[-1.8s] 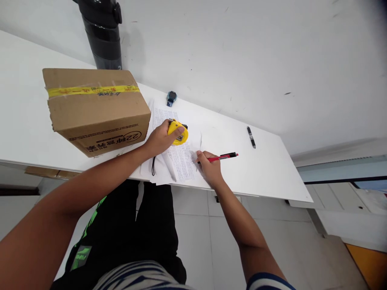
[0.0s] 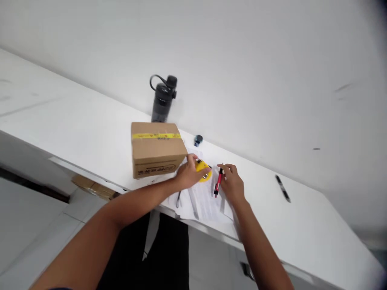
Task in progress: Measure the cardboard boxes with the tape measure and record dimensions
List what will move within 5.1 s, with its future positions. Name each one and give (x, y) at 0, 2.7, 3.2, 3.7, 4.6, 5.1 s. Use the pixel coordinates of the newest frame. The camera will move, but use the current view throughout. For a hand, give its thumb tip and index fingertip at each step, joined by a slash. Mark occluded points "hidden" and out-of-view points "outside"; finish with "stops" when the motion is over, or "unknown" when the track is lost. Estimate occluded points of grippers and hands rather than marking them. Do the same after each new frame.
yellow tape measure: (203, 172) (207, 170) (209, 171) (237, 160) (220, 136) (195, 134)
left hand: (210, 168)/(198, 158) (212, 166)/(207, 156) (212, 167)/(207, 157) (229, 175)/(216, 149) (133, 125)/(120, 136) unknown

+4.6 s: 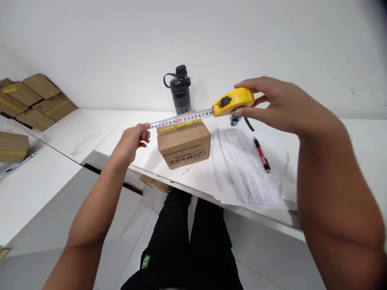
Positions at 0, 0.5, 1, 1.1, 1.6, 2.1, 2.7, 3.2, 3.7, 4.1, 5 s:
cardboard box with yellow tape: (184, 143) (184, 143) (184, 143) (184, 143) (184, 143) (184, 143) (184, 143) (184, 143) (184, 143) (184, 143) (143, 158)
yellow tape measure: (234, 101) (211, 111) (209, 113) (210, 114) (203, 139) (190, 151) (193, 148) (189, 154) (186, 162) (209, 180) (174, 178)
right hand: (234, 111)/(229, 91) (210, 122)/(210, 93) (209, 122)/(207, 100) (209, 122)/(207, 102) (197, 143)/(199, 125) (178, 157)/(179, 138) (181, 154)/(180, 136) (177, 160)/(182, 139) (176, 169)/(178, 150) (197, 184)/(230, 163) (171, 186)/(179, 162)

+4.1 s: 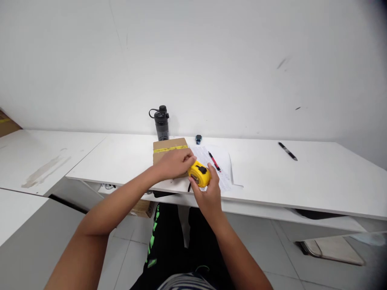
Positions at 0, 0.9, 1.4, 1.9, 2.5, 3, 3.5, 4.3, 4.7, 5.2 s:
cardboard box with yellow tape: (169, 153) (146, 170) (148, 167) stops
yellow tape measure: (200, 173) (181, 174) (170, 175) (179, 152) (170, 152) (189, 217) (205, 223) (235, 210) (230, 205) (229, 208)
red and black pen: (214, 161) (214, 161) (214, 161) (214, 161) (214, 161) (214, 161) (214, 161) (223, 157) (239, 172) (244, 175)
left hand: (196, 156)/(193, 162) (124, 174)/(119, 163) (140, 167)/(132, 176) (124, 156)/(121, 165) (135, 159)/(133, 166) (157, 201)/(147, 212) (206, 221)/(207, 219) (251, 226)/(235, 208) (242, 216)/(230, 204) (239, 214)/(228, 204)
right hand: (192, 179)/(208, 162) (178, 181)/(184, 163) (175, 182)/(162, 172) (185, 158)/(173, 151) (175, 156)/(161, 151) (188, 227)/(193, 217) (201, 247)/(202, 220) (226, 163)/(221, 159) (236, 168)/(227, 167) (229, 169)/(230, 178)

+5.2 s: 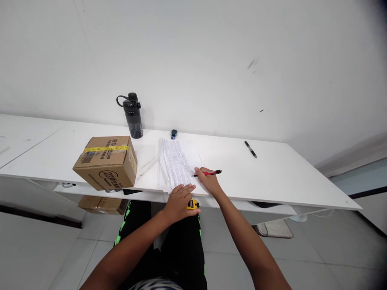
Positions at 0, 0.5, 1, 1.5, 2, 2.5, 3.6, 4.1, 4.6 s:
yellow tape measure: (192, 205) (192, 204) (192, 203) (193, 203) (193, 203) (194, 202) (121, 220) (160, 167) (152, 145)
red and black pen: (208, 173) (206, 173) (208, 173) (209, 174) (209, 172) (210, 172) (183, 178) stops
left hand: (200, 211)/(193, 201) (200, 211)/(193, 200) (199, 209)/(193, 200) (200, 208)/(194, 200) (199, 208)/(194, 199) (203, 209)/(196, 196) (93, 224)/(96, 229) (52, 167)/(32, 185) (84, 150)/(86, 164)
right hand: (195, 167)/(196, 176) (194, 168)/(195, 177) (195, 168)/(196, 177) (196, 168)/(197, 177) (198, 167)/(198, 177) (199, 167)/(197, 173) (115, 233)/(126, 208) (161, 173)/(172, 157) (150, 149)/(158, 135)

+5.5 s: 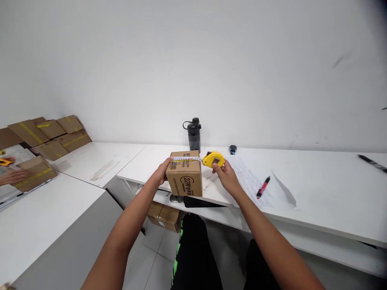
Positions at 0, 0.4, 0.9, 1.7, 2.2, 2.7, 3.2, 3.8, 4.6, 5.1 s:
cardboard box with yellow tape: (184, 173) (183, 174) (181, 175) (187, 167) (187, 167) (187, 167) (187, 167) (180, 172) (191, 168) (191, 168)
yellow tape measure: (213, 160) (211, 159) (199, 152) (184, 189) (178, 182) (183, 180) (205, 202) (227, 209) (271, 194) (226, 192)
left hand: (173, 157)/(178, 164) (172, 157)/(177, 164) (172, 158)/(177, 164) (186, 142)/(180, 146) (188, 149)/(184, 153) (189, 148)/(184, 156) (215, 176)/(207, 180) (181, 177)/(176, 152) (190, 182)/(191, 176) (210, 191)/(201, 201)
right hand: (213, 163)/(214, 159) (211, 163)/(214, 155) (199, 157)/(201, 147) (174, 196)/(188, 175) (168, 192)/(182, 169) (173, 186)/(187, 168) (193, 203)/(222, 189) (210, 208)/(237, 194) (261, 201)/(261, 187) (224, 206)/(213, 185)

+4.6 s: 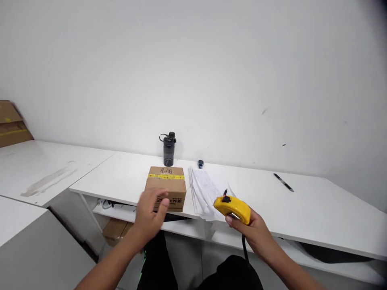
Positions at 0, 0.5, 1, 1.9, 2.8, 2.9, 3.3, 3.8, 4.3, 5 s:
yellow tape measure: (233, 208) (201, 208) (203, 174) (208, 204) (222, 201) (220, 197) (202, 184) stops
red and black pen: (225, 193) (225, 193) (225, 193) hidden (227, 192) (224, 192) (219, 188) (246, 196) stops
left hand: (167, 198)/(168, 191) (187, 208)/(177, 219) (147, 173)/(139, 179) (160, 195)/(149, 204) (231, 198)/(220, 196) (229, 201)/(218, 197) (208, 177)/(202, 180) stops
right hand: (226, 215)/(225, 202) (199, 223)/(189, 201) (204, 182)/(201, 177) (205, 215)/(196, 193) (235, 196)/(227, 186) (233, 194)/(226, 190) (228, 190)/(223, 186) (230, 189)/(231, 201) (228, 195)/(235, 203) (229, 194)/(235, 203)

